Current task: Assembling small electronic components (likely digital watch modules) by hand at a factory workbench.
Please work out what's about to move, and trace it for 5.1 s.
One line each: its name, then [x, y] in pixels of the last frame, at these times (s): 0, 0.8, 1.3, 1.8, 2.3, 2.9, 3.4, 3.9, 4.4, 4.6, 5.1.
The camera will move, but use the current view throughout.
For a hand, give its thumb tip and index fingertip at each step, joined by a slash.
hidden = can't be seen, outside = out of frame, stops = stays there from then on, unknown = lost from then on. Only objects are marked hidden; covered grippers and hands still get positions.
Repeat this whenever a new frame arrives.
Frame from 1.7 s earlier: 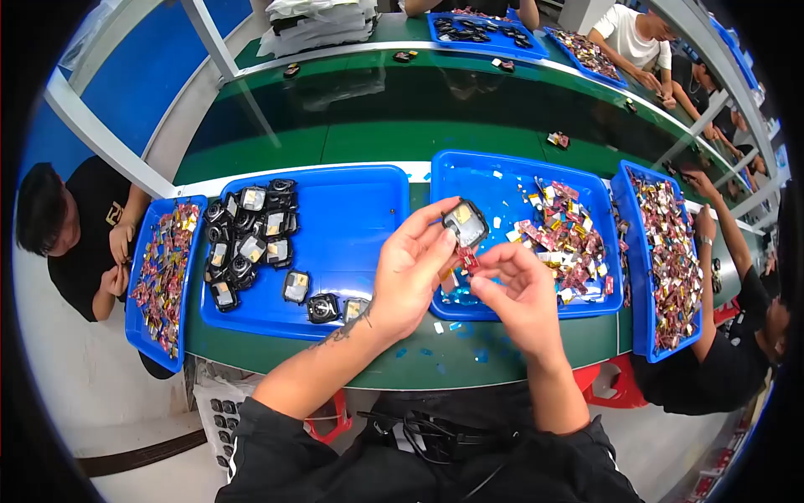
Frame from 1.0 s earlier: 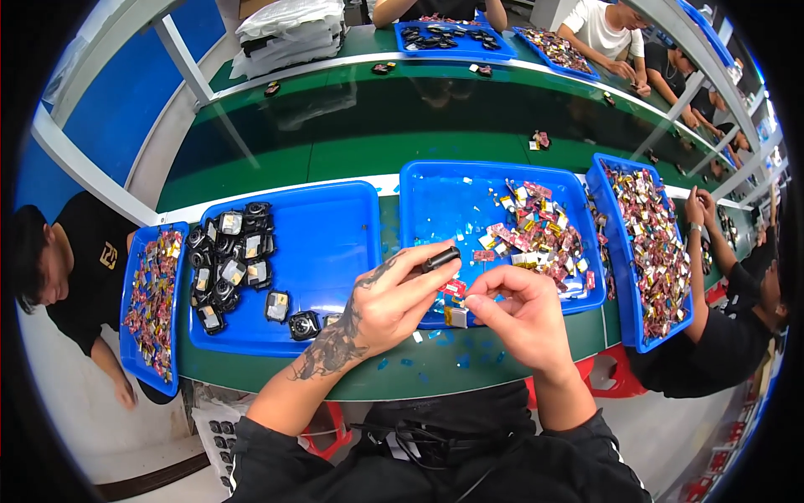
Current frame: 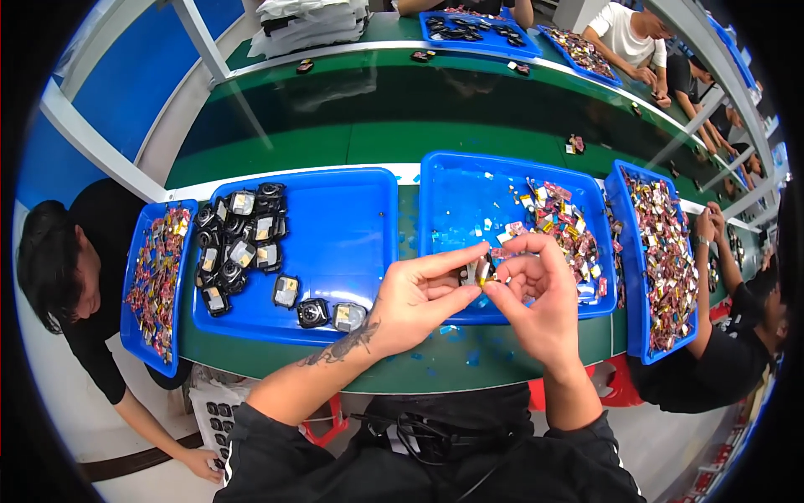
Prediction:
black watch case: [474, 270] [473, 119] [525, 142] stops
red circuit board with battery: [485, 270] [470, 114] [525, 139] stops
black watch case: [286, 290] [287, 296] [287, 300] [433, 240] [451, 276] [448, 279] [447, 273] [458, 267] [466, 257] [472, 261] [474, 263]
red circuit board with battery: hidden hidden hidden hidden [491, 294] [490, 293] [485, 293] [497, 275] [480, 277] [479, 282] [477, 299]
left hand: [474, 292]/[482, 246] [331, 262]/[325, 232] [296, 297]/[287, 286] [443, 229]/[448, 208] [482, 309]/[482, 296] [476, 303]/[476, 291] [475, 302]/[475, 287] [482, 285]/[490, 269] [462, 276]/[469, 231] [468, 286]/[476, 239] [464, 287]/[476, 242]
right hand: [486, 287]/[506, 250] [481, 130]/[491, 110] [511, 157]/[510, 151] [522, 285]/[527, 278] [499, 297]/[498, 291] [499, 292]/[498, 291] [503, 259]/[502, 253] [502, 282]/[501, 272] [485, 279]/[484, 266] [479, 278]/[482, 271] [476, 280]/[482, 272]

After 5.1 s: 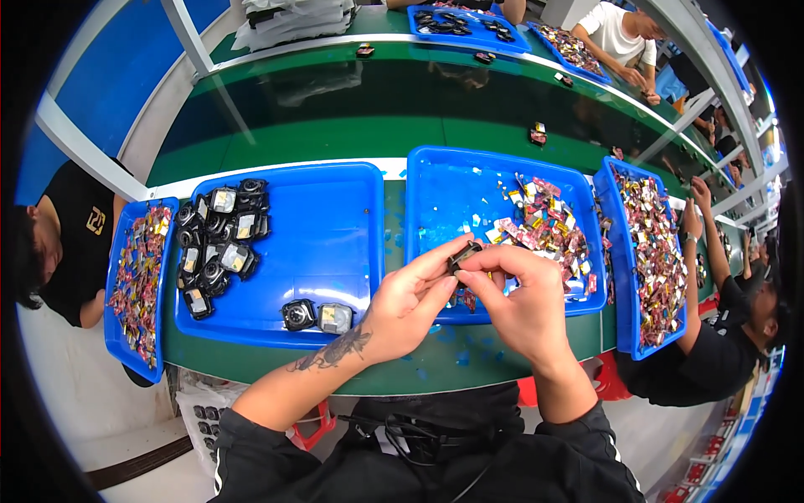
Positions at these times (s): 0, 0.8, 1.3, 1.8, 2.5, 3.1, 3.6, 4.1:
black watch case: [465, 258] [456, 248] [447, 281] [464, 305] [463, 275] [463, 274] [462, 271] [451, 139]
red circuit board with battery: [467, 294] [478, 285] [475, 301] [474, 291] [466, 283] [468, 283] [464, 279] [447, 136]
left hand: [453, 282]/[464, 236] [446, 283]/[477, 259] [452, 294]/[467, 279] [465, 300]/[471, 293] [451, 282]/[471, 246] [452, 281]/[470, 247] [455, 277]/[467, 241] [445, 272]/[426, 216]
right hand: [466, 275]/[472, 266] [485, 297]/[489, 279] [476, 292]/[473, 282] [486, 297]/[485, 285] [479, 283]/[493, 263] [479, 284]/[494, 259] [478, 277]/[495, 244] [471, 145]/[472, 123]

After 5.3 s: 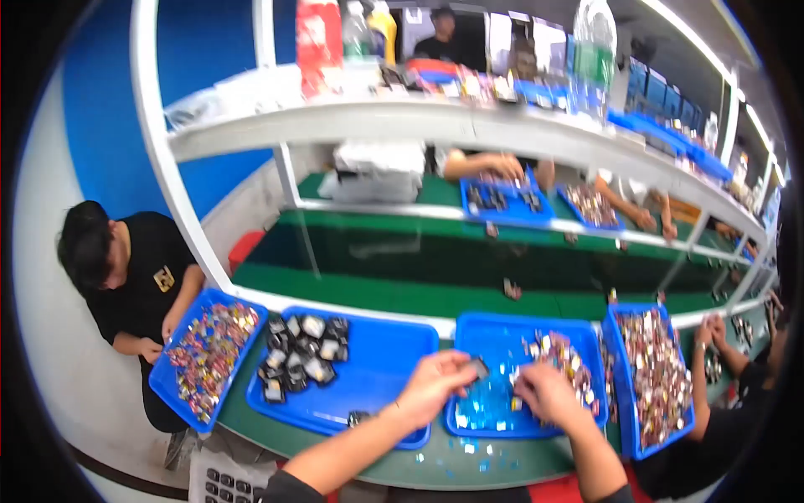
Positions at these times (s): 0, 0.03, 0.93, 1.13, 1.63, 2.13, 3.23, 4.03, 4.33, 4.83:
black watch case: [474, 370] [472, 369] [449, 396] [454, 401] [469, 402] [463, 401] [458, 376] [456, 380] [461, 383] [481, 382]
red circuit board with battery: hidden hidden [477, 401] [476, 405] [487, 404] [489, 405] [497, 406] [466, 410] [460, 409] [483, 396]
left hand: [463, 358]/[463, 345] [467, 365]/[467, 355] [471, 409]/[468, 401] [470, 403]/[466, 399] [490, 412]/[488, 404] [484, 413]/[483, 405] [465, 386]/[462, 360] [459, 375]/[460, 369] [462, 378]/[461, 372] [473, 393]/[481, 365]
right hand: [518, 376]/[523, 370] [518, 384]/[524, 378] [486, 392]/[481, 385] [485, 394]/[480, 391] [490, 400]/[498, 396] [496, 407]/[495, 402] [502, 406]/[506, 399] [473, 413]/[473, 406] [459, 415]/[459, 407] [488, 396]/[492, 388]

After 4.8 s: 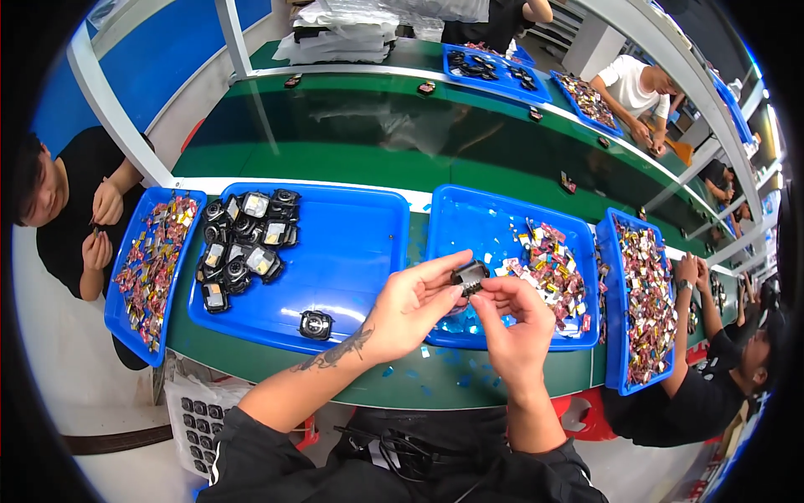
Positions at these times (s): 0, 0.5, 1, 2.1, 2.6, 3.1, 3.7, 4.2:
black watch case: [470, 277] [497, 281] [504, 278] [487, 303] [487, 309] [506, 297] [502, 296] [499, 289]
red circuit board with battery: [472, 296] [493, 314] [502, 310] [496, 324] [495, 322] [505, 315] [499, 314] [492, 305]
left hand: [461, 292]/[471, 255] [466, 303]/[479, 271] [460, 293]/[470, 260] [459, 320]/[478, 306] [469, 335]/[483, 317] [467, 313]/[486, 287] [465, 304]/[473, 283] [465, 299]/[473, 279]
right hand: [478, 296]/[483, 287] [481, 297]/[485, 291] [477, 315]/[494, 300] [486, 319]/[492, 315] [491, 331]/[501, 320] [490, 328]/[511, 314] [482, 327]/[494, 316] [484, 318]/[497, 313]

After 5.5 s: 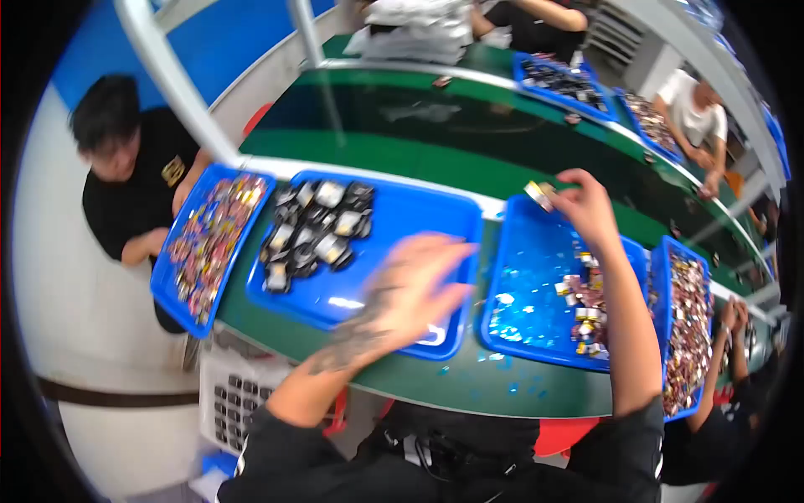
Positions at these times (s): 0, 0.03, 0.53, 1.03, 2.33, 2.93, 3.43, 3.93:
black watch case: [546, 196] [556, 182] [596, 188] stops
red circuit board with battery: [541, 195] [550, 182] [593, 184] stops
black watch case: hidden hidden [380, 234] [413, 229] hidden [502, 292] [512, 292] [519, 280]
red circuit board with battery: hidden hidden hidden hidden [575, 292] [536, 289] [547, 307] [524, 298]
pile of black watch cases: [314, 228] [314, 228] [309, 236] [335, 256] stops
left hand: [455, 287]/[453, 238] [424, 277]/[424, 234] [362, 268]/[349, 229] [425, 258]/[415, 233] [558, 309]/[558, 297] [535, 296]/[532, 299] [527, 296]/[533, 286] [517, 279]/[526, 266]
right hand: [552, 211]/[560, 190] [552, 191]/[560, 172] [572, 189]/[574, 182] [608, 283]/[608, 272] [578, 301]/[587, 302] [560, 305]/[557, 287] [559, 307]/[562, 299] [528, 301]/[529, 290]

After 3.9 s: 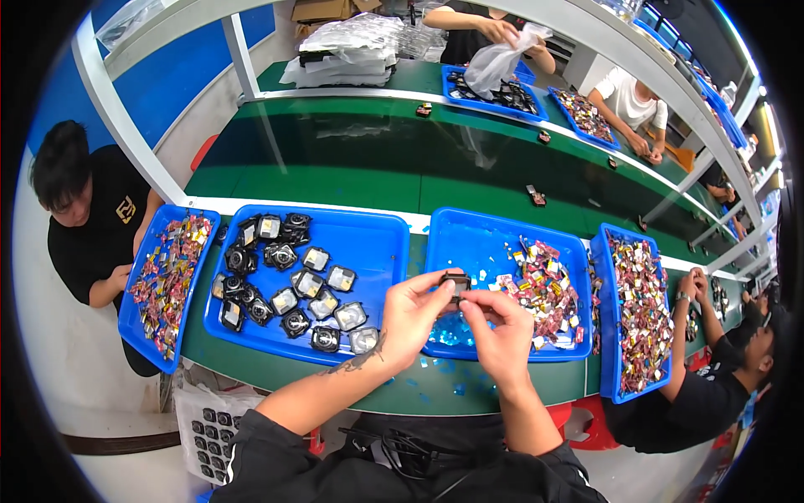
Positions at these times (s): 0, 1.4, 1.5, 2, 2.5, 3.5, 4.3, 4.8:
black watch case: [455, 287] [455, 269] [463, 275] [474, 301] [469, 292] [481, 207] [513, 205] [513, 205]
red circuit board with battery: [460, 303] [462, 299] [466, 304] [481, 324] [480, 289] [478, 209] [514, 201] [514, 201]
black watch case: [342, 279] [342, 279] [342, 279] [342, 279] [342, 279] hidden [424, 275] [443, 294]
left hand: [451, 286]/[459, 272] [442, 278]/[447, 254] [451, 282]/[455, 255] [464, 320]/[479, 302] [467, 309]/[474, 296] [349, 276]/[343, 256] [429, 270]/[431, 254] [468, 326]/[485, 298]
right hand: [464, 305]/[464, 295] [478, 303]/[488, 288] [477, 310]/[481, 295] [489, 320]/[490, 312] [477, 313]/[491, 298] [486, 216]/[500, 188] [537, 258]/[544, 250] [480, 302]/[478, 288]

